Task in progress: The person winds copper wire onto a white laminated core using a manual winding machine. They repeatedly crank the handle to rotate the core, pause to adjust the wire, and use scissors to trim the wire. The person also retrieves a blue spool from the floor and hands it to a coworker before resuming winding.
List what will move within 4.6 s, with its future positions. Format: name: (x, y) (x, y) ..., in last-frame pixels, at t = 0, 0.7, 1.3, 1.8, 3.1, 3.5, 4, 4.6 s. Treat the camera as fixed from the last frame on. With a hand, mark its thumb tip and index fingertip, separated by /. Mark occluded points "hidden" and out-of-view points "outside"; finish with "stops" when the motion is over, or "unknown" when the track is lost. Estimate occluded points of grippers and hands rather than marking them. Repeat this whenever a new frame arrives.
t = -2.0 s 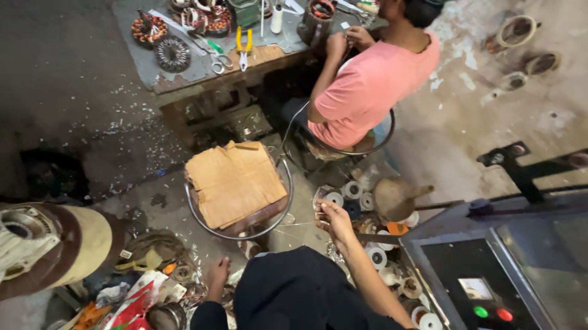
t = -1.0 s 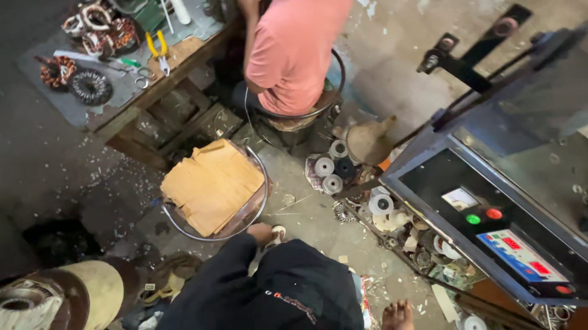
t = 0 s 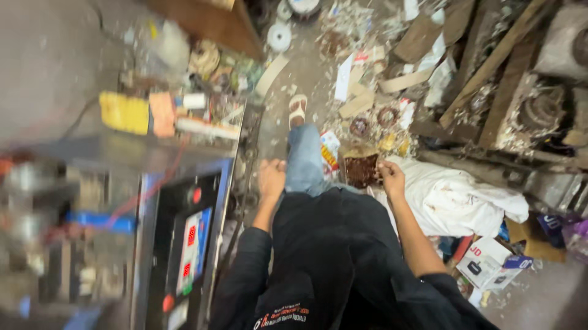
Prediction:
short piece of thin wire: hidden (371, 13) outside hidden hidden hidden hidden hidden
left hand: (286, 162)/(282, 163) outside/(367, 4) outside outside outside outside outside outside
right hand: (378, 161)/(376, 159) (366, 32)/(369, 19) outside unknown

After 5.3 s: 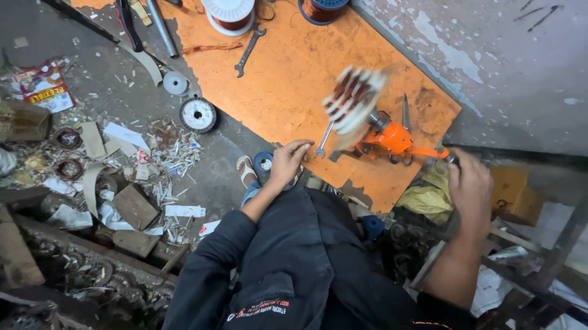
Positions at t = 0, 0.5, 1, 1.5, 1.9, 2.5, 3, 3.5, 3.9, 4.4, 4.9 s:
white stepped coil former with copper windings: (355, 101) (356, 98) (357, 100) (355, 95) (356, 96) (356, 93) stops
orange winding machine crank with black grip: (445, 154) (383, 167) (440, 132) (440, 161) (386, 184) (398, 188) (391, 187) (386, 182) (408, 152) (417, 138) (437, 128)
right hand: (449, 162)/(453, 147) (379, 173)/(386, 169) (434, 138)/(442, 126) (441, 174)/(444, 160) (390, 193)/(391, 183) (403, 197)/(403, 183) (393, 194)/(394, 183) (386, 189)/(391, 178) (396, 153)/(403, 147) (410, 141)/(415, 138) (423, 137)/(432, 125)

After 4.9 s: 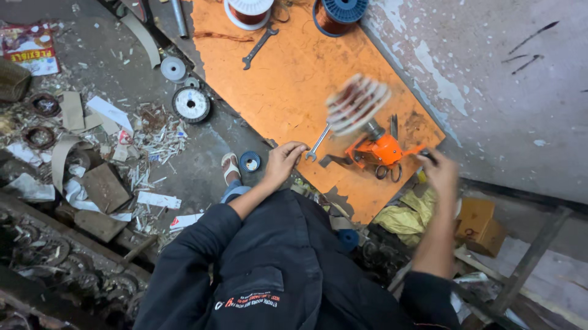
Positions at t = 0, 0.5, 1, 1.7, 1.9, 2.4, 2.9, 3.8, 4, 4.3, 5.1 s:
orange winding machine crank with black grip: (424, 151) (431, 173) (369, 186) (433, 150) (413, 149) (381, 167) (399, 171) (387, 175) stops
short piece of thin wire: hidden hidden hidden hidden hidden hidden hidden (339, 168) (341, 176) (367, 150) (360, 129)
left hand: (302, 147)/(306, 149) (304, 147)/(308, 148) (303, 146)/(307, 148) (305, 145)/(308, 146) (307, 145)/(310, 147) (314, 143)/(317, 145) (306, 151)/(310, 148) (330, 199)/(334, 174) (337, 182)/(346, 169) (347, 136)/(352, 127) (342, 111)/(352, 101)
right hand: (411, 157)/(420, 148) (425, 179)/(434, 168) (365, 192)/(370, 187) (424, 154)/(433, 144) (405, 148)/(413, 138) (375, 164)/(380, 157) (398, 173)/(406, 162) (345, 184)/(346, 168) (342, 182)/(346, 169) (377, 167)/(379, 164) (363, 145)/(369, 141)

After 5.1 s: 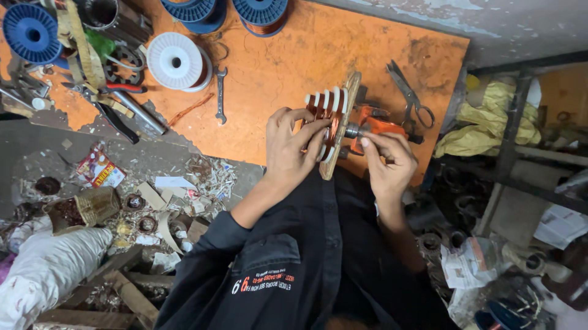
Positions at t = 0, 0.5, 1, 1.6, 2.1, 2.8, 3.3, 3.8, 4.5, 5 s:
short piece of thin wire: (351, 134) (353, 134) (348, 132) (345, 133) (340, 138) (329, 140) (334, 139) (337, 129) (333, 134) (344, 126)
left hand: (322, 133)/(325, 120) (328, 139)/(333, 115) (333, 138)/(334, 124) (330, 144)/(331, 126) (323, 141)/(324, 129) (332, 152)/(321, 136) (324, 162)/(324, 157) (320, 162)/(318, 159) (312, 145)/(311, 136) (340, 142)/(342, 129)
right hand: (366, 140)/(370, 134) (366, 138)/(371, 132) (360, 136)/(360, 130) (354, 133)/(357, 126) (351, 140)/(354, 132) (339, 135)/(337, 128) (345, 124)/(344, 120) (349, 110)/(347, 105) (347, 126)/(345, 121) (351, 124)/(354, 118)

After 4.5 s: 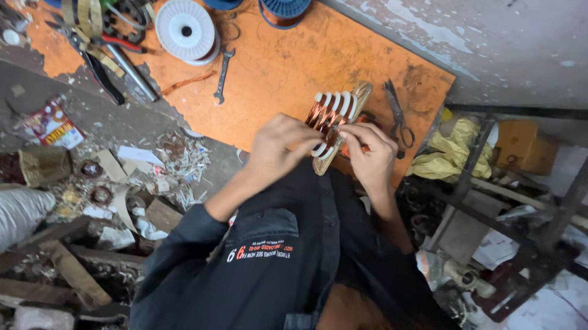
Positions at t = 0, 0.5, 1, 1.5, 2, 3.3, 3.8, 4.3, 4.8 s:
white stepped coil former with copper windings: (334, 117) (337, 115) (341, 114) (334, 117) (335, 112) (338, 95) (342, 114) (337, 118) (337, 117)
large metal scissors: (397, 115) (397, 115) (397, 115) (397, 115) (397, 115) (396, 106) (437, 116) (404, 136) (402, 130)
short piece of thin wire: (334, 135) (344, 129) (341, 134) (349, 138) (344, 128) hidden hidden hidden hidden
left hand: (313, 141)/(314, 133) (337, 143)/(343, 131) (335, 133)/(346, 121) (320, 143)/(336, 135) (334, 142)/(342, 130) (342, 117)/(347, 110) (338, 120)/(343, 110) (349, 117)/(348, 107) (354, 115)/(354, 107)
right hand: (347, 130)/(347, 125) (351, 129)/(354, 124) (343, 139)/(345, 136) (360, 137)/(361, 127) (351, 128)/(352, 122) (390, 126)/(399, 107) (437, 141)/(451, 119) (407, 164)/(416, 129) (407, 157)/(413, 124)

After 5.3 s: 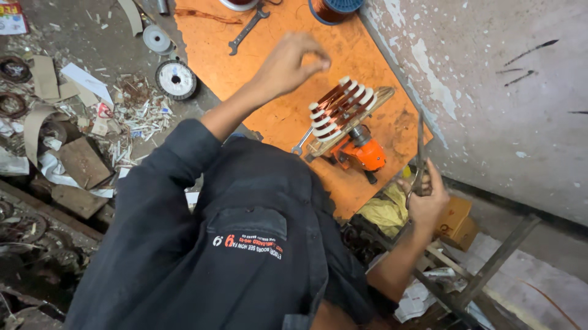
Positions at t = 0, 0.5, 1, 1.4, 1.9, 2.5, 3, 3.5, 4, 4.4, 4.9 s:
large metal scissors: (420, 160) (410, 148) (400, 145) (395, 148) (394, 154) (394, 159) (411, 157) (399, 168) (408, 96) (412, 96) (323, 180)
left hand: (330, 69)/(327, 60) (336, 90)/(337, 90) (343, 94)/(350, 91) (337, 86)/(341, 81) (273, 10)/(276, 11) (288, 126)/(290, 111) (269, 139)/(279, 141) (265, 134)/(273, 135) (270, 140)/(271, 146) (267, 144)/(272, 148) (261, 150)/(264, 148)
right hand: (398, 181)/(427, 160) (391, 162)/(415, 146) (381, 144)/(401, 128) (380, 145)/(397, 131) (381, 165)/(397, 151) (377, 175)/(397, 164) (394, 170)/(414, 158) (370, 153)/(403, 146) (380, 98)/(415, 81) (382, 97)/(418, 80) (327, 192)/(334, 164)

